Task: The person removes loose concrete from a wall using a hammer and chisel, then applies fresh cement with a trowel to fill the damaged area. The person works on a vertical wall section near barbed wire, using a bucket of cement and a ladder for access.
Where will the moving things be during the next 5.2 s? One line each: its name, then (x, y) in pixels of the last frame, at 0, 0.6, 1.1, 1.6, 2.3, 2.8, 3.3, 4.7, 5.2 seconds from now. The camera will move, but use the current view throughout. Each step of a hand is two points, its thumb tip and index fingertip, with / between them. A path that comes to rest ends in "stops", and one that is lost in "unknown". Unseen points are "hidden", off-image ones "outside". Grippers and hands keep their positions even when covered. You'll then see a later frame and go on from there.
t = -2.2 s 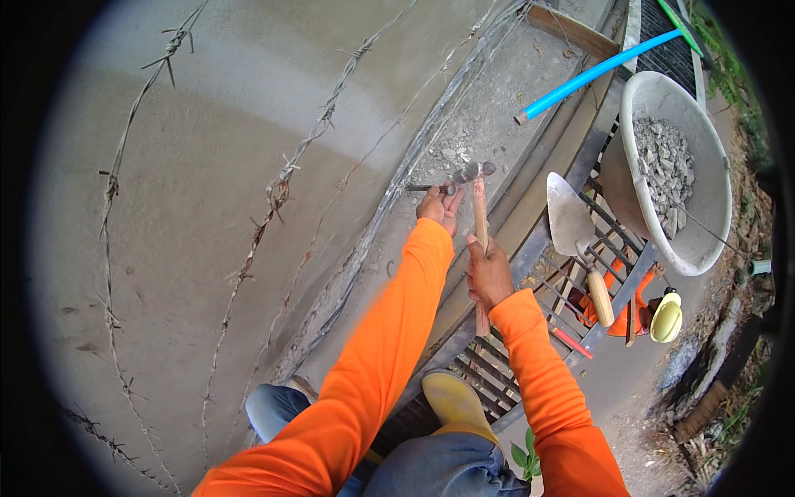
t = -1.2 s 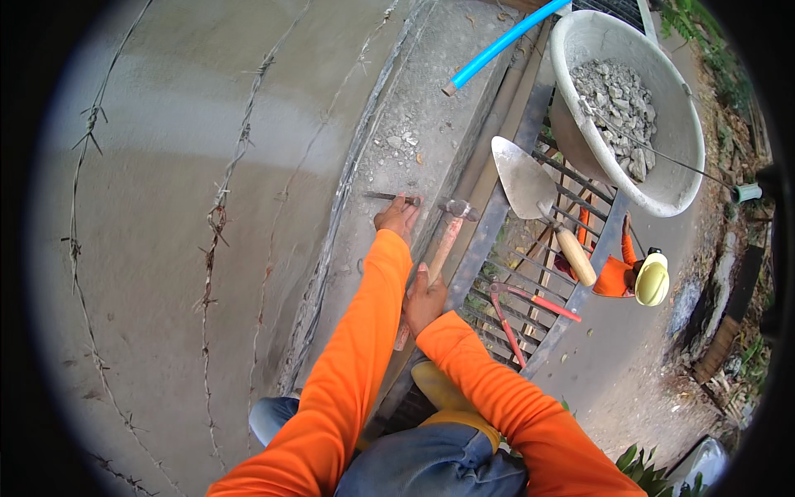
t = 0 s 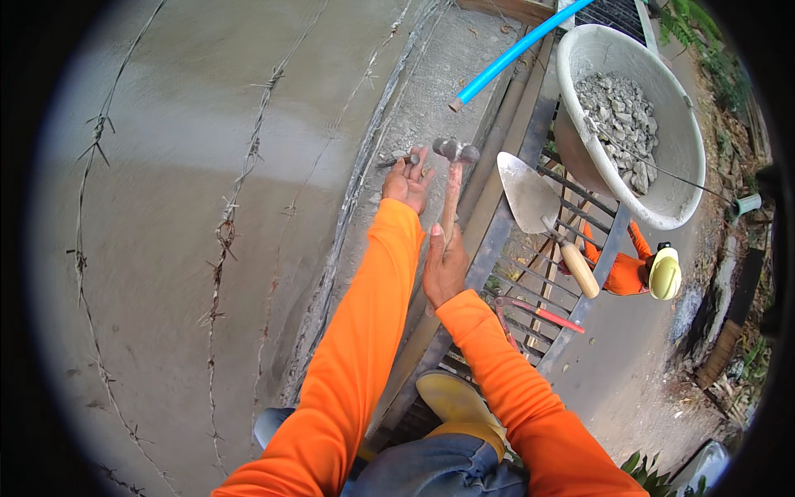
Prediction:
wooden-handled hammer: (451, 199) (434, 190) (444, 191) (452, 218) (425, 195) (438, 217) (417, 221) (368, 358) (312, 443)
steel chisel: (397, 160) (389, 161) (394, 164) (402, 170) (391, 158) (392, 184) (383, 186) (326, 350) (264, 455)
pointed trowel with wooden handle: (542, 214) (542, 214) (542, 214) (542, 214) (542, 214) (542, 214) (542, 214) (537, 211) (362, 342)
left hand: (396, 161)/(410, 152) (392, 155)/(401, 150) (394, 164)/(402, 158) (401, 168)/(412, 169) (390, 157)/(400, 152) (388, 183)/(398, 180) (381, 183)/(393, 175) (359, 343)/(356, 344) (301, 441)/(302, 439)
right hand: (437, 224)/(433, 233) (431, 211)/(432, 218) (431, 221)/(431, 229) (437, 250)/(435, 257) (424, 219)/(427, 227) (424, 249)/(423, 254) (417, 248)/(419, 260) (556, 258)/(572, 235) (378, 335)/(392, 333)

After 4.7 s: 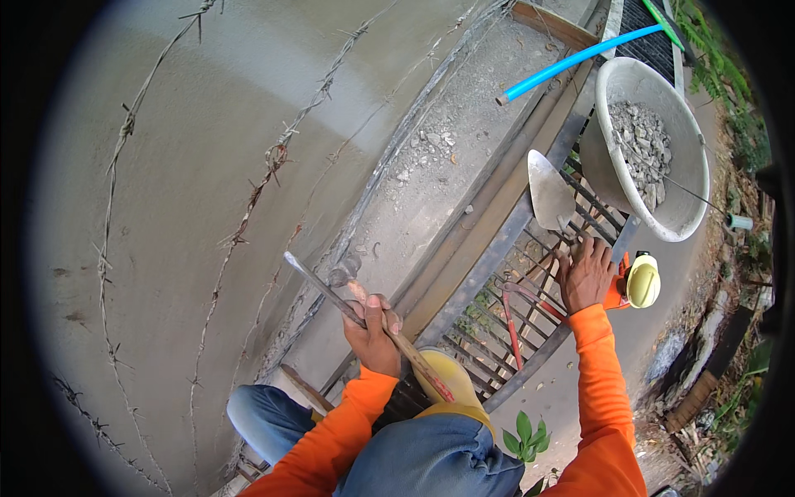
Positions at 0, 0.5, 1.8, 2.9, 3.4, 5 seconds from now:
wooden-handled hammer: (379, 317) (306, 398) (315, 429) (284, 426) (288, 416) (279, 432)
steel chisel: (338, 302) (251, 404) (271, 429) (255, 434) (264, 432) (249, 444)
pointed trowel with wooden handle: (555, 209) (364, 309) (376, 275) (420, 180) (434, 163) (401, 279)
left hand: (373, 299)/(368, 302) (296, 393)/(295, 393) (315, 420)/(312, 422) (304, 415)/(298, 418) (300, 416)/(295, 419) (293, 437)/(283, 432)
right hand: (564, 256)/(582, 238) (381, 305)/(394, 306) (393, 269)/(401, 272) (442, 176)/(456, 182) (452, 160)/(460, 162) (425, 258)/(435, 256)

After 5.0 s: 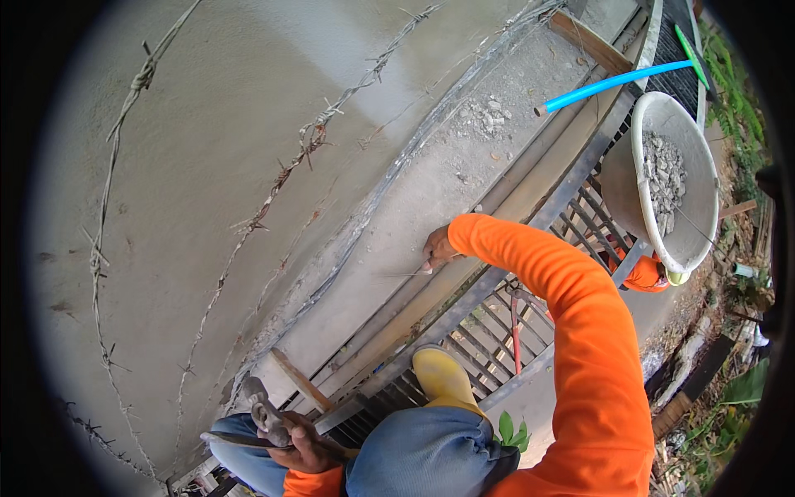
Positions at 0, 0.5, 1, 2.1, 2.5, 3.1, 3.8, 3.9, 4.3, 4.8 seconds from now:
wooden-handled hammer: (281, 429) (276, 412) (308, 426) (325, 389) (514, 237) (657, 185) hidden hidden hidden hidden
steel chisel: (248, 441) (286, 420) (298, 421) (339, 367) (543, 170) hidden hidden hidden hidden hidden
pointed trowel with wooden handle: (407, 273) (466, 244) (366, 349) (395, 318) (770, 210) (715, 282) (348, 303) (323, 339) (281, 391) (274, 413)
left hand: (296, 435)/(284, 428) (274, 437)/(266, 427) (315, 426)/(316, 429) (330, 397)/(331, 376) (499, 258)/(508, 212) (675, 201)/(657, 164) (251, 410)/(253, 387) (228, 433)/(225, 419) (230, 496)/(226, 491) (158, 474)/(157, 461)
right hand: (434, 255)/(443, 253) (490, 243)/(501, 223) (389, 350)/(379, 326) (407, 372)/(412, 350) (712, 242)/(729, 242) (669, 287)/(686, 284) (405, 334)/(408, 312) (360, 352)/(353, 328) (288, 389)/(278, 373) (283, 420)/(275, 395)

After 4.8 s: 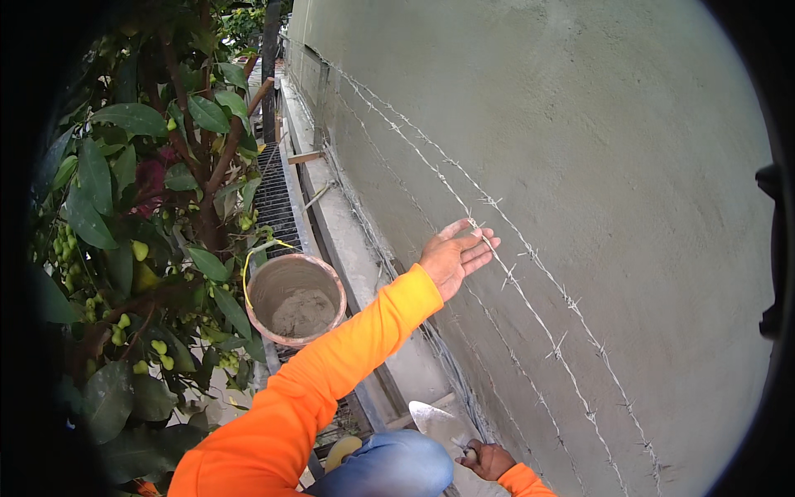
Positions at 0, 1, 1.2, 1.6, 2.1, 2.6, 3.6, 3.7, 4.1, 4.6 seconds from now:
pointed trowel with wooden handle: (446, 434) (434, 417) (432, 413) (417, 413) (409, 399) (391, 402) (339, 387) (343, 384) (340, 351) (356, 383)
orange cement bucket with yellow handle: (296, 301) hidden hidden hidden (296, 302) (315, 318) (337, 343) stops
left hand: (478, 234)/(472, 223) (448, 208)/(458, 205) (451, 203)/(462, 201) (388, 236)/(388, 224) (265, 293)/(243, 289) (270, 318)/(268, 289) (324, 325)/(325, 302) (325, 325)/(325, 303) (327, 319)/(327, 296) (333, 320)/(331, 299)
right hand: (457, 461)/(468, 450) (443, 440)/(451, 431) (439, 435)/(449, 427) (426, 438)/(434, 427) (421, 426)/(433, 417) (410, 436)/(418, 423) (362, 413)/(361, 399) (362, 406)/(364, 399) (383, 385)/(370, 370) (405, 391)/(388, 382)

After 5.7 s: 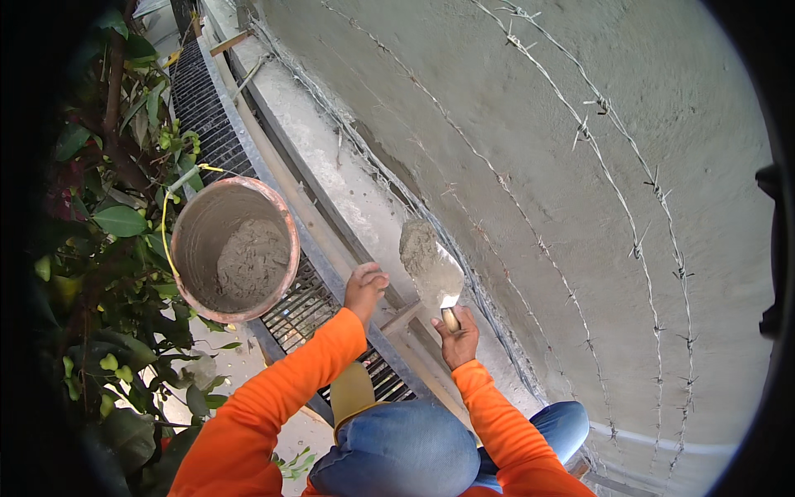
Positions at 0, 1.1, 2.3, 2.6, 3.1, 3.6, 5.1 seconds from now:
pointed trowel with wooden handle: (436, 273) (445, 243) (442, 234) (434, 224) (434, 226) (441, 221) (261, 274)
left hand: (382, 277)/(376, 265) (426, 266)/(430, 265) (430, 267)/(432, 267) (430, 267)/(432, 267) (431, 267)/(433, 266) (432, 269)/(432, 268) (443, 250)/(443, 247)
right hand: (434, 323)/(446, 306) (445, 269)/(450, 268) (446, 264)/(452, 257) (438, 249)/(443, 245) (430, 254)/(433, 248) (443, 248)/(445, 243) (280, 243)/(271, 247)

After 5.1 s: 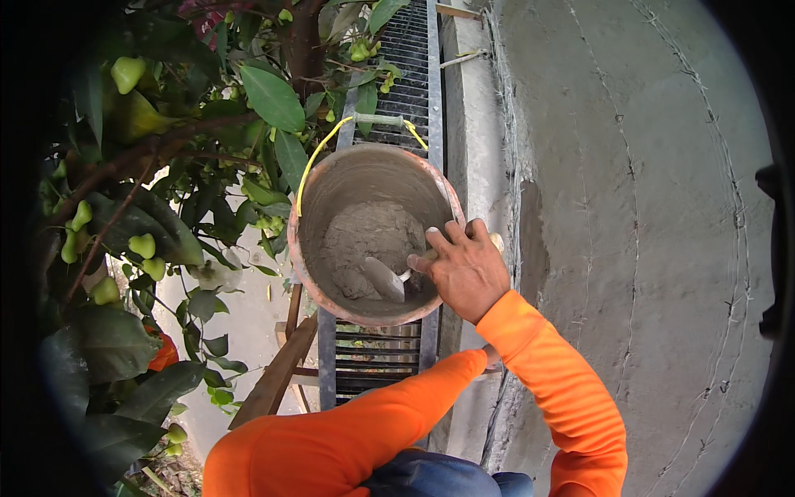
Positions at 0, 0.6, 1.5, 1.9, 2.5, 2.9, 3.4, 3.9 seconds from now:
pointed trowel with wooden handle: (390, 280) (404, 280) (525, 368) (524, 347) (525, 333) (520, 346) (524, 338) (522, 334)
left hand: (521, 347)/(521, 344) (518, 337)/(519, 334) (502, 360)/(501, 353) stops
right hand: (435, 269)/(419, 262) (436, 315)/(438, 290) (504, 397)/(514, 390) (517, 367)/(515, 364) (512, 354)/(512, 353) (500, 364)/(503, 362) (514, 363)/(515, 360) (501, 354)/(508, 348)

